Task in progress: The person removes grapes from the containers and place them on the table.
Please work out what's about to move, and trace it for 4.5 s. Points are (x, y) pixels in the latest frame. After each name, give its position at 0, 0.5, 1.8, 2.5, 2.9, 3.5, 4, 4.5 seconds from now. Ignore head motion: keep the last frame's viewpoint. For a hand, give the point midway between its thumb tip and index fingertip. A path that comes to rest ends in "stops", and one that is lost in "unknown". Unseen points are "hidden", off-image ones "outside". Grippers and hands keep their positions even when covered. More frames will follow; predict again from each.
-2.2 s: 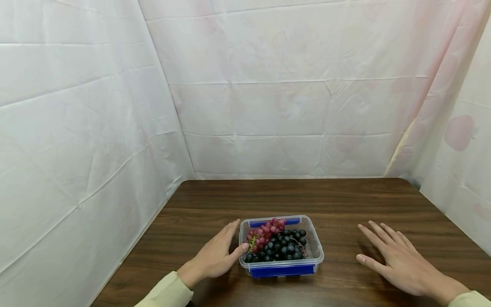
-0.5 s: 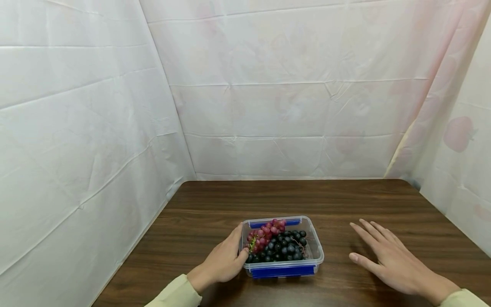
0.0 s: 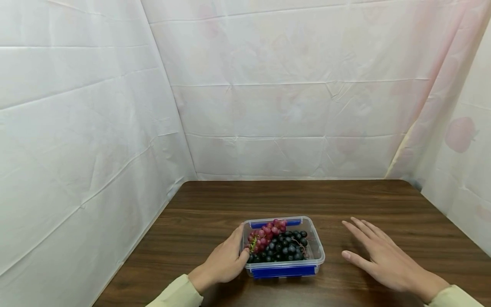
right hand: (344, 238) (335, 237) (316, 235) (303, 234) (299, 236) (292, 240) (288, 242) (284, 246)

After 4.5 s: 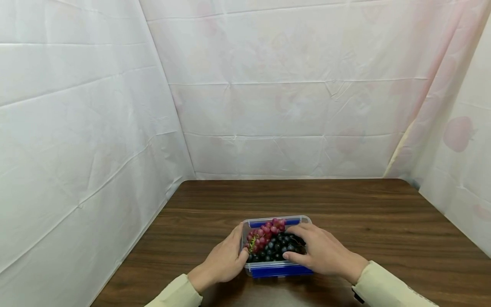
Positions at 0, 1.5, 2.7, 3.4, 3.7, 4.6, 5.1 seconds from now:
large bunch of black grapes: (278, 250) (276, 249) (276, 250) (276, 248) (278, 246) (282, 240) (287, 232)
right hand: (284, 245) (278, 248) (283, 252) (284, 246) (284, 240) (288, 232) (293, 222)

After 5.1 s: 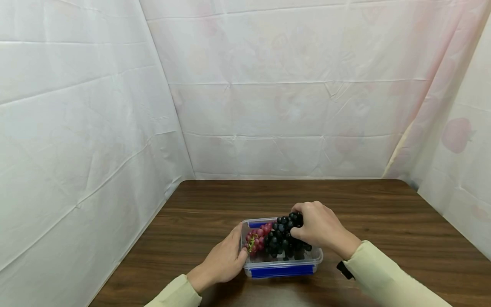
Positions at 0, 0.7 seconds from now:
large bunch of black grapes: (286, 233) (295, 221)
right hand: (292, 223) (303, 210)

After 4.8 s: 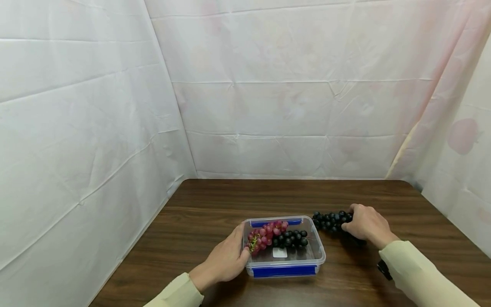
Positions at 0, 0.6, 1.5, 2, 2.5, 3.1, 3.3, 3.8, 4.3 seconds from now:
right hand: (348, 221) (348, 220) (346, 216) (338, 215) (329, 214) (319, 217) (316, 218) (310, 222) (303, 226)

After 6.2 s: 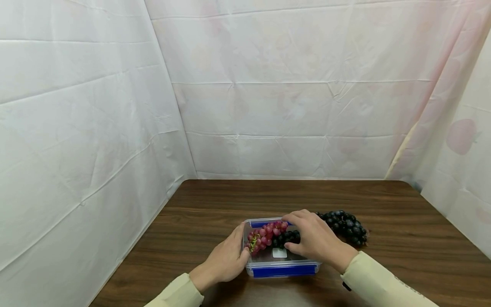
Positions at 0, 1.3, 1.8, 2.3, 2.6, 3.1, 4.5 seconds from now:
right hand: (282, 234) (269, 238) (266, 239) (265, 240) (264, 240) (262, 239) (266, 230)

